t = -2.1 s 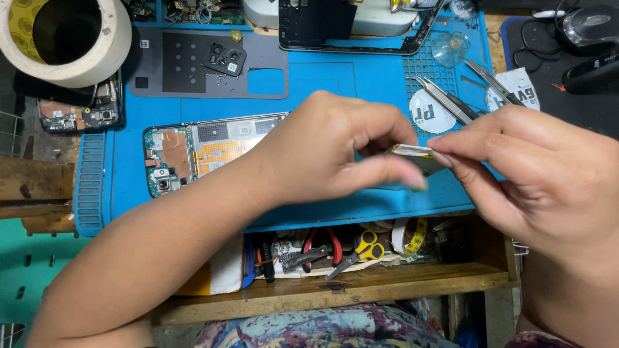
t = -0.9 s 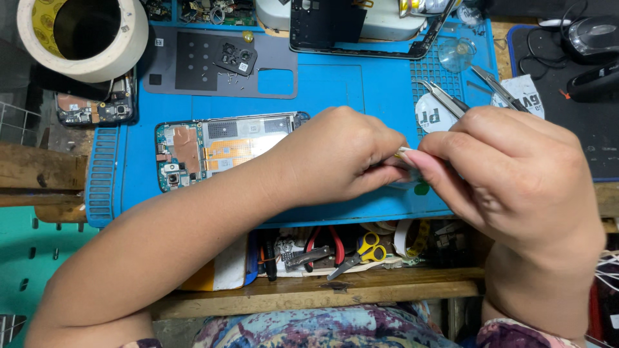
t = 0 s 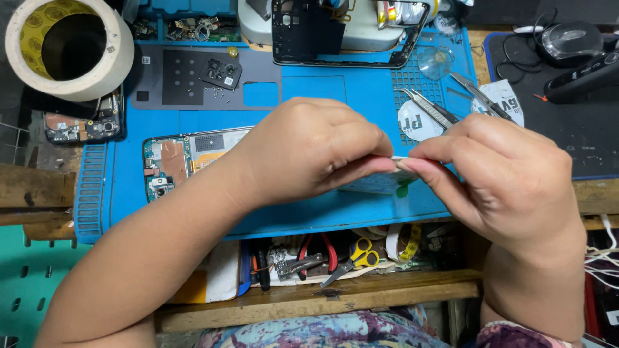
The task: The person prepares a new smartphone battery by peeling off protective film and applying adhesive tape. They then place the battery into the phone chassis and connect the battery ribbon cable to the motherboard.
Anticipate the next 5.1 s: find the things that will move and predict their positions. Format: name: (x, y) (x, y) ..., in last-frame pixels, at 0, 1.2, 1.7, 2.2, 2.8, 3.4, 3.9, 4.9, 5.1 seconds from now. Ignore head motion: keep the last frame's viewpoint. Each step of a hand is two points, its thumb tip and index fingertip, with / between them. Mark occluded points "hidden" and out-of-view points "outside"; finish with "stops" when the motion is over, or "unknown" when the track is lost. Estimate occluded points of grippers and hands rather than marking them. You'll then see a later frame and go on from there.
left hand: (389, 171)/(377, 156) (380, 184)/(370, 167) (377, 149)/(371, 150) (380, 153)/(373, 150) (379, 153)/(375, 147) (385, 162)/(379, 154) (384, 174)/(380, 162) (382, 181)/(368, 170) (375, 182)/(365, 171)
right hand: (411, 162)/(418, 152) (421, 181)/(406, 165) (422, 163)/(423, 146) (423, 167)/(418, 153) (433, 169)/(412, 156) (420, 156)/(419, 145) (415, 174)/(404, 161) (432, 179)/(411, 161) (452, 162)/(442, 137)

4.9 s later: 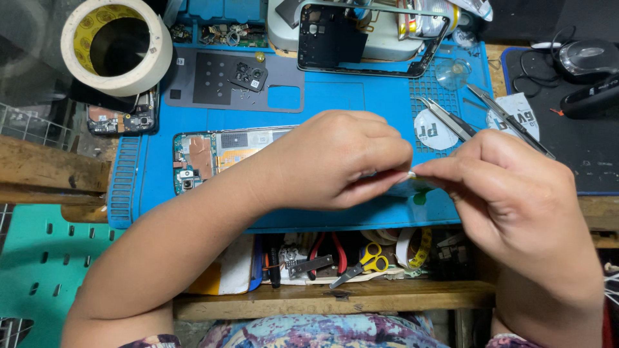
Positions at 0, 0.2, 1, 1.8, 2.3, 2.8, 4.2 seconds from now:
white phone battery with yellow edges: (408, 185) (410, 183) (414, 177) (398, 167) (458, 142) (509, 117) (439, 103)
open phone chassis with orange flex cable: (224, 152) (224, 152) (224, 152) (224, 152) (249, 170) (346, 168) (363, 167)
left hand: (401, 181)/(388, 170) (394, 182)/(385, 171) (405, 177)/(389, 165) (359, 179)/(370, 76) (230, 211)/(214, 119) (311, 195)/(324, 109) (337, 201)/(337, 141)
right hand: (448, 183)/(428, 164) (469, 166)/(459, 142) (433, 176)/(452, 132) (397, 179)/(422, 129) (477, 146)/(489, 120) (541, 117)/(543, 102) (441, 106)/(448, 44)

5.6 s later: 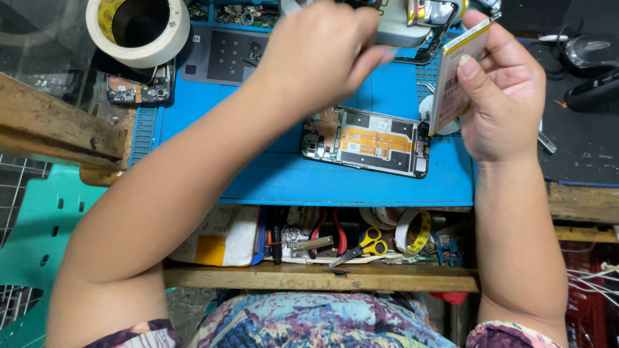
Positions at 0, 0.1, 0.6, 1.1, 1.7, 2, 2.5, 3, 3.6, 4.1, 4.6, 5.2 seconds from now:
white phone battery with yellow edges: (453, 79) (454, 78) (449, 118) (414, 159) (443, 146) (401, 139) stops
open phone chassis with orange flex cable: (365, 141) (365, 141) (375, 135) (379, 132) (393, 101) (394, 110) (389, 118) (387, 120) (389, 123) (389, 123) (391, 122) (385, 115)
curved silver tweezers: (438, 97) (438, 97) (438, 97) (438, 97) (438, 97) (441, 97) (442, 88) (421, 117) (420, 131) (422, 131) (438, 129) (432, 106)
black craft knife with yellow end: (475, 116) (475, 116) (475, 116) (475, 116) (475, 116) (466, 107) (466, 96) (467, 73) stops
left hand: (378, 62)/(353, 58) (369, 62)/(359, 30) (334, 157)/(360, 116) (346, 173)/(369, 118) (348, 114)/(362, 100) (346, 123)/(363, 108) (342, 132)/(363, 118) (348, 140)/(361, 123) (345, 141)/(361, 125) (347, 141)/(363, 125) (347, 140)/(364, 127) (368, 142)/(364, 114)
right hand: (464, 64)/(469, 20) (461, 62)/(468, 19) (448, 125)/(467, 85) (401, 181)/(414, 153) (435, 145)/(450, 133) (449, 112)/(451, 99) (442, 101)/(454, 92) (442, 129)/(440, 103) (420, 138)/(435, 132) (424, 135)/(434, 135) (426, 135)/(415, 131) (432, 115)/(428, 118)

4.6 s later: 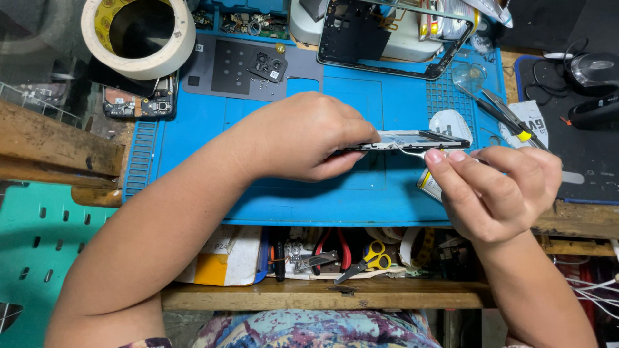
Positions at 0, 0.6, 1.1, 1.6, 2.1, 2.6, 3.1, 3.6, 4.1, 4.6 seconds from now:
open phone chassis with orange flex cable: (399, 141) (392, 134) (400, 133) (404, 130) (407, 130) (406, 130) (402, 132) stops
curved silver tweezers: (450, 155) (437, 130) (420, 145) (413, 144) (413, 142) (412, 141) (415, 140) (403, 132) (399, 133) (406, 130)
left hand: (354, 160)/(371, 146) (376, 163)/(371, 133) (366, 146)/(387, 117) (365, 149)/(387, 125) (362, 151)/(385, 134) (363, 151)/(385, 138) (363, 153)/(379, 142) (362, 154)/(383, 141) (363, 154)/(382, 141) (364, 155)/(377, 145)
right hand: (436, 158)/(425, 154) (443, 138)/(440, 142) (430, 155)/(429, 150) (423, 149)/(425, 149) (425, 149)/(424, 147) (424, 149)/(423, 146) (443, 151)/(434, 136) (439, 144)/(424, 132) (450, 147)/(420, 135) (448, 140)/(433, 126)

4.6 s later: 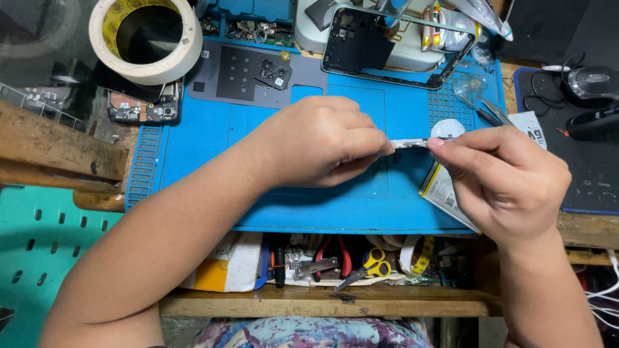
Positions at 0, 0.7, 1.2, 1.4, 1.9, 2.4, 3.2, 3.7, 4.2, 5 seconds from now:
open phone chassis with orange flex cable: (406, 143) (391, 145) (393, 148) (392, 143) (382, 145) (376, 143) (383, 144) (401, 145) (401, 148) (392, 147)
curved silver tweezers: (422, 144) (418, 169) (417, 152) (426, 159) (418, 177) (409, 174) (420, 180) (457, 174) (457, 157) (411, 150)
left hand: (369, 163)/(382, 154) (375, 159)/(367, 150) (369, 158)/(384, 143) (371, 157)/(375, 143) (372, 156)/(372, 142) (372, 156)/(370, 143) (373, 159)/(372, 143) (374, 155)/(379, 142) (367, 161)/(372, 151) (369, 160)/(371, 148)
right hand: (452, 151)/(437, 137) (417, 154)/(397, 141) (409, 151)/(409, 137) (406, 149)/(410, 133) (420, 156)/(401, 140) (425, 162)/(395, 139) (425, 158)/(400, 139) (418, 159)/(453, 113) (476, 166)/(466, 147) (449, 159)/(423, 145)

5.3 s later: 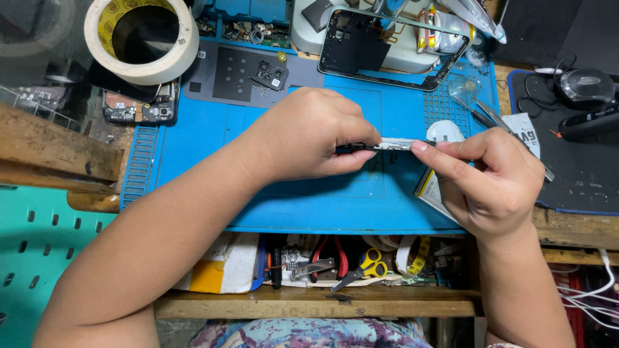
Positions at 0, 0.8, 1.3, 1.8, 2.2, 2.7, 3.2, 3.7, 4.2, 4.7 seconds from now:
white phone battery with yellow edges: (431, 192) (431, 192) (431, 192) (465, 201) (505, 202) (390, 178) (366, 169) (362, 168) (367, 167) (361, 173)
open phone chassis with orange flex cable: (389, 146) (397, 146) (397, 159) (386, 157) (380, 163) (349, 158) (339, 155) stops
curved silver tweezers: (408, 147) (450, 139) (475, 138) (484, 151) stops
left hand: (366, 159)/(369, 146) (365, 159)/(367, 146) (353, 178)/(380, 147) (340, 178)/(377, 96) (334, 184)/(378, 96) (330, 195)/(371, 86) (329, 195)/(367, 82) (330, 193)/(367, 83) (330, 194)/(367, 87) (327, 193)/(367, 81)
right hand: (446, 159)/(417, 144) (477, 148)/(465, 128) (460, 137)/(465, 132) (449, 220)/(469, 171) (483, 216)/(527, 172) (391, 198)/(389, 155) (378, 193)/(372, 155) (378, 174)/(368, 150) (412, 168)/(399, 156) (358, 141)/(354, 126)

